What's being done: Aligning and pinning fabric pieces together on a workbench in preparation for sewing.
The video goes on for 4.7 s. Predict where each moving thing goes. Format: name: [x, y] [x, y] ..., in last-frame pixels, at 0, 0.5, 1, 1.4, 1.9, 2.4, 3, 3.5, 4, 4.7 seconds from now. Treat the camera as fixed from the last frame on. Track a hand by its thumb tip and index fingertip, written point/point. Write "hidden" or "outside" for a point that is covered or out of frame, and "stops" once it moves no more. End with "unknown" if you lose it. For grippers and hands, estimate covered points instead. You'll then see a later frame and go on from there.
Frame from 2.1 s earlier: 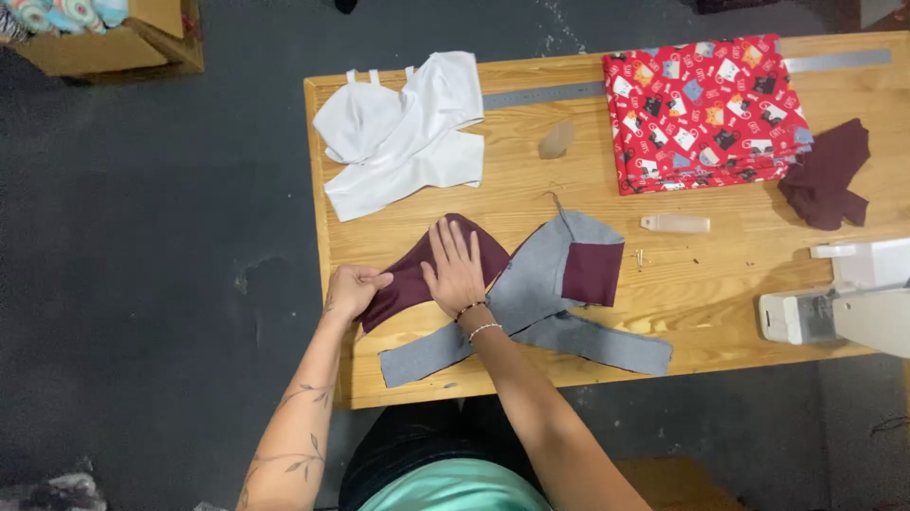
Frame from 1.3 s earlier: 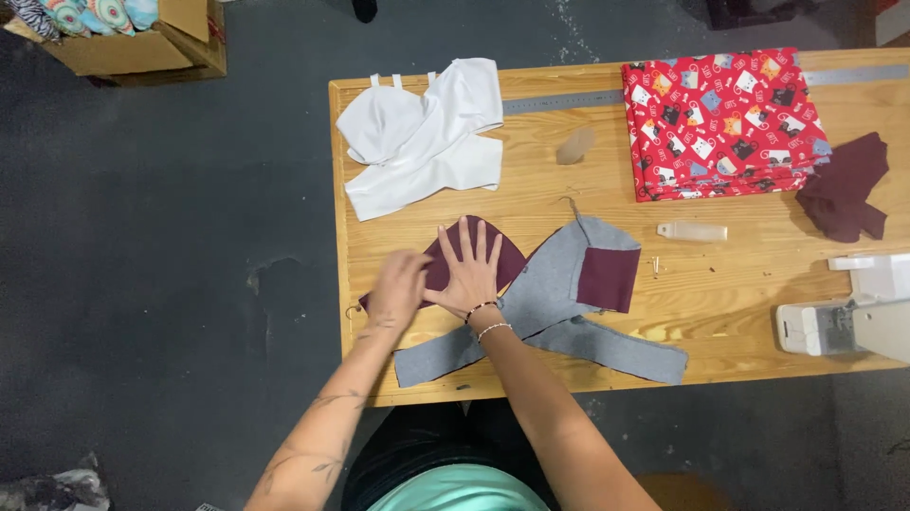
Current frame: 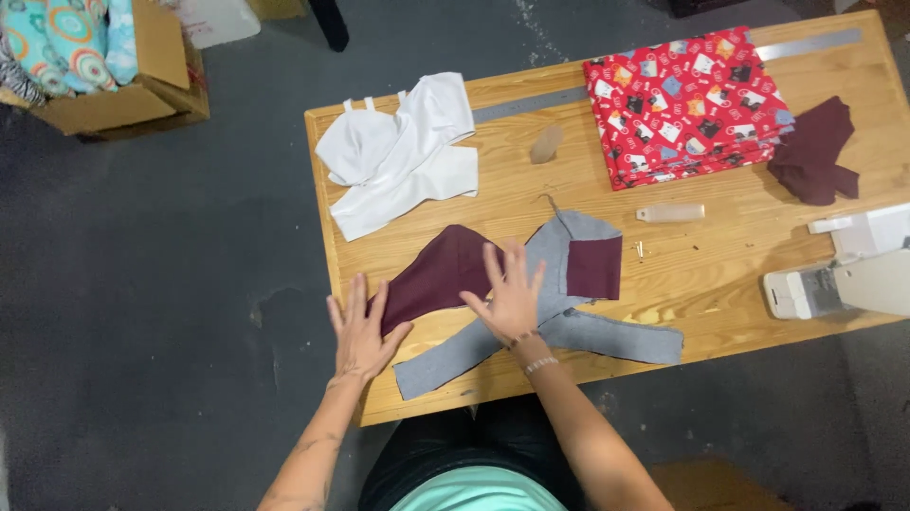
maroon cup-shaped fabric piece with grey reverse: [441, 274] [452, 274] [464, 275] [478, 263] [457, 271] stops
grey fabric strip: [614, 338] [614, 338] [614, 338] [621, 338] [580, 336] [598, 335] [605, 336] [599, 330] [597, 330] [597, 340]
left hand: [413, 323]/[387, 280] [430, 300]/[439, 280] [482, 292]/[470, 244] [499, 282]/[487, 235] [384, 357]/[380, 344] [412, 379]/[416, 368] [469, 340]/[469, 334] [455, 319]/[448, 301] [463, 322]/[444, 292] [470, 325]/[453, 301]
right hand: [460, 292]/[485, 243] [493, 330]/[496, 297] [461, 349]/[464, 315] [505, 350]/[509, 324] [590, 318]/[590, 301] [632, 320]/[628, 304] [646, 311]/[639, 306] [626, 318]/[618, 311] [612, 315]/[607, 308] [613, 296]/[608, 289]

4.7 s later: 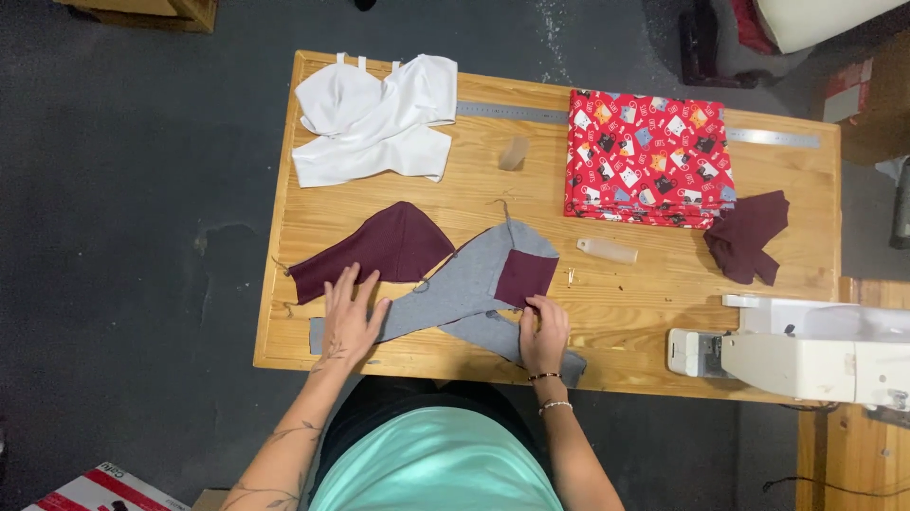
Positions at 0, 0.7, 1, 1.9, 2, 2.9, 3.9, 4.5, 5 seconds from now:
maroon cup-shaped fabric piece with grey reverse: [387, 248] [387, 248] [385, 250] [388, 255] [390, 255] [387, 256] [421, 278] [449, 292] [458, 296]
left hand: [387, 298]/[378, 273] [402, 301]/[401, 296] [409, 273]/[408, 285] [414, 286]/[404, 290] [415, 287]/[407, 290] [417, 291]/[407, 291] [429, 312]/[422, 312] [439, 345]/[429, 325] [431, 352]/[432, 330]
right hand: [529, 310]/[527, 302] [496, 291]/[494, 287] [443, 246]/[449, 237] [445, 257]/[446, 240] [445, 257]/[445, 241] [444, 256]/[446, 243] [468, 250]/[459, 254] [483, 254]/[486, 247] [510, 288]/[515, 273]

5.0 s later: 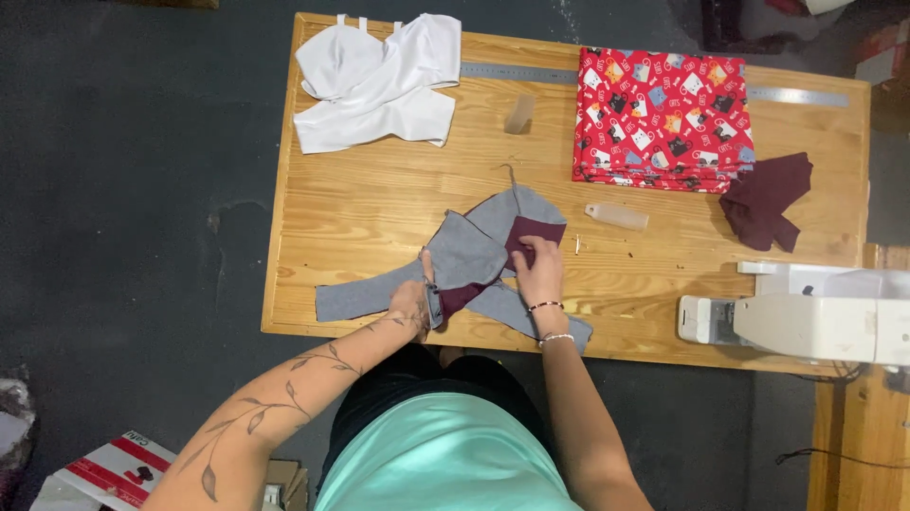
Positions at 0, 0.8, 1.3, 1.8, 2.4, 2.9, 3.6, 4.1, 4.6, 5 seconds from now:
left hand: [434, 319]/[437, 297] [450, 301]/[458, 276] [430, 300]/[441, 278] [429, 310]/[418, 273] [414, 292]/[399, 254] stops
right hand: [515, 255]/[521, 240] [489, 296]/[464, 274] [529, 284]/[514, 280] [488, 237]/[489, 210] [478, 223]/[482, 196] [478, 222]/[484, 195] unknown

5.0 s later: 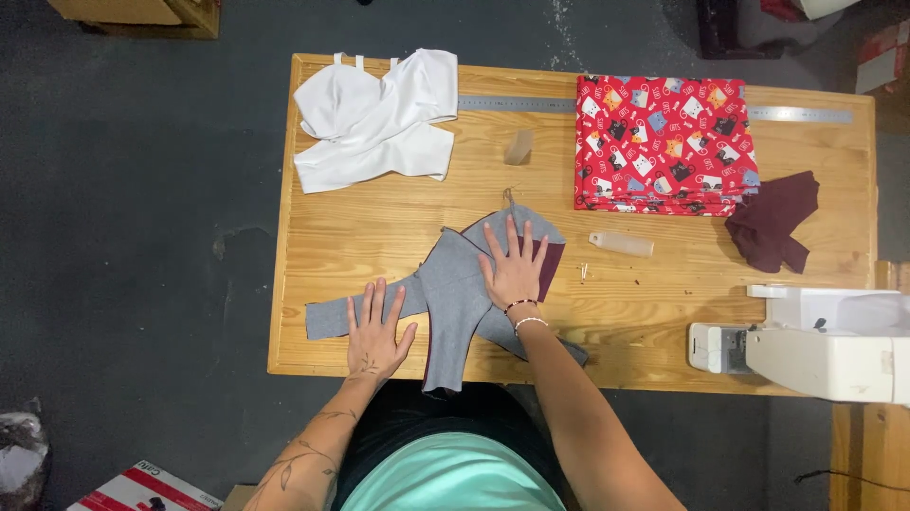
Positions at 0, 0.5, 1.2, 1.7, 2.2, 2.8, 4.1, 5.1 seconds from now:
maroon cup-shaped fabric piece with grey reverse: [454, 292] [454, 292] [454, 292] [454, 292] [454, 292] [449, 294] [471, 348] [468, 347]
long grey fabric piece with folded maroon end: [483, 231] [483, 231] [483, 231] [483, 231] [483, 231] [483, 231] [477, 264] [476, 265]
left hand: [415, 325]/[405, 288] [415, 324]/[405, 288] [415, 324]/[404, 289] [414, 324]/[404, 287] [415, 324]/[403, 288] [425, 294]/[414, 283] [470, 301]/[466, 299] [471, 294]/[465, 297]
right hand: [479, 255]/[485, 225] [480, 254]/[484, 225] [480, 254]/[485, 225] [480, 254]/[484, 224] [479, 254]/[485, 226] [451, 248]/[459, 230] [505, 343]/[493, 348] [502, 344]/[487, 345]

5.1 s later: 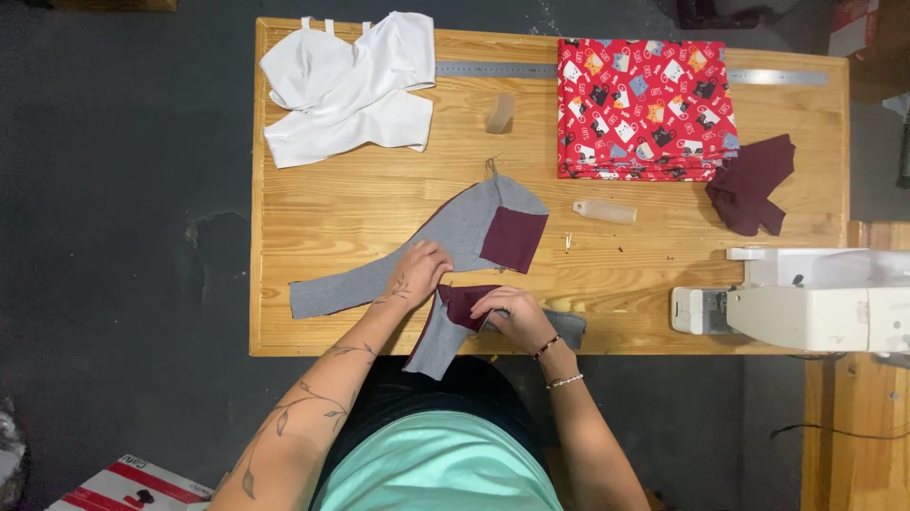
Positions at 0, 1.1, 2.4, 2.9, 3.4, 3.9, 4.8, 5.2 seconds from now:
maroon cup-shaped fabric piece with grey reverse: [452, 318] [444, 306] [439, 297] [440, 293] [427, 294] [422, 287] stops
long grey fabric piece with folded maroon end: [458, 236] [452, 222] [446, 238] [446, 237] [440, 236] stops
left hand: [454, 267]/[448, 270] [439, 233]/[439, 237] [416, 233]/[422, 229] [416, 231]/[426, 232] [408, 239]/[407, 236] [405, 239]/[402, 234] [407, 249]/[394, 241] [398, 262]/[393, 249]
right hand: [487, 315]/[472, 316] [433, 269]/[427, 261] [450, 259]/[456, 273] [498, 279]/[506, 294] [501, 294]/[513, 308] [504, 311]/[519, 325] [469, 294]/[479, 296] [497, 190]/[498, 175]

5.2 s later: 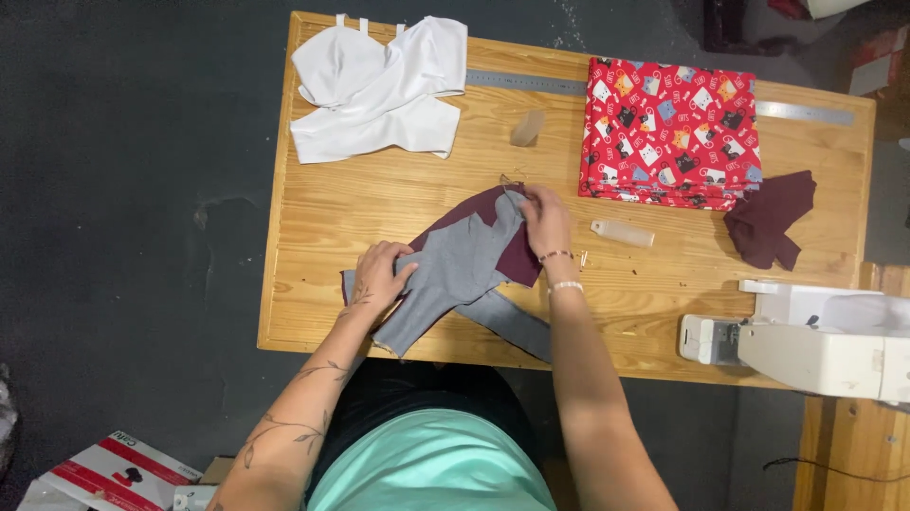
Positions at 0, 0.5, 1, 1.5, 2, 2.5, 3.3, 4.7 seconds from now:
maroon cup-shaped fabric piece with grey reverse: [444, 284] [444, 284] [444, 284] [444, 284] [448, 283] [448, 275] [471, 274] [449, 284]
long grey fabric piece with folded maroon end: [466, 244] [456, 249] [455, 246] [458, 247] [460, 242] [460, 238] [472, 224] [459, 238]
left hand: [416, 267]/[412, 254] [399, 267]/[396, 263] [392, 283]/[385, 276] [435, 245]/[416, 245] [445, 261]/[436, 251] [435, 242]/[428, 236] [469, 253]/[476, 241] [407, 287]/[418, 270]
right hand: [520, 203]/[523, 188] [511, 197]/[517, 191] [526, 194]/[529, 182] [471, 216]/[471, 192] [473, 242]/[475, 228] [471, 212]/[467, 197] [521, 210]/[532, 197] [470, 236]/[480, 201]

